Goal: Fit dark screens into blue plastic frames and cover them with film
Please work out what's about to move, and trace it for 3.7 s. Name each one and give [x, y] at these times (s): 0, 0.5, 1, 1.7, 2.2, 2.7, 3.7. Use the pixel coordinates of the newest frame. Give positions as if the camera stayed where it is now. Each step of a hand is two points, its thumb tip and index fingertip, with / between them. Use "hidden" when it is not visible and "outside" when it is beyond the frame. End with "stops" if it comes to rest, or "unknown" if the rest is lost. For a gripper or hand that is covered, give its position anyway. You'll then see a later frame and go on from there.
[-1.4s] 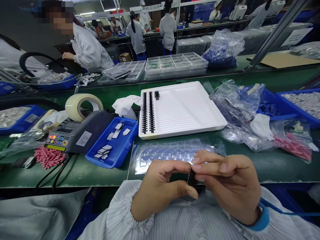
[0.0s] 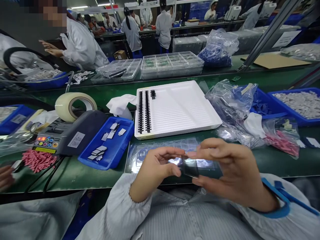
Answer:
small dark screen: [190, 167] [180, 171] [185, 176] [187, 173] [186, 170] [187, 169] [181, 159]
left hand: [189, 171]/[186, 155] [179, 178]/[188, 173] [187, 198]/[188, 168] [194, 200]/[188, 172] [194, 193]/[187, 165] [197, 194]/[187, 165] [176, 156]/[187, 162]
right hand: [195, 178]/[204, 157] [190, 181]/[197, 157] [197, 171]/[217, 165] [197, 166]/[201, 173] [194, 167]/[206, 153] [195, 170]/[216, 164] [208, 153]/[212, 140]

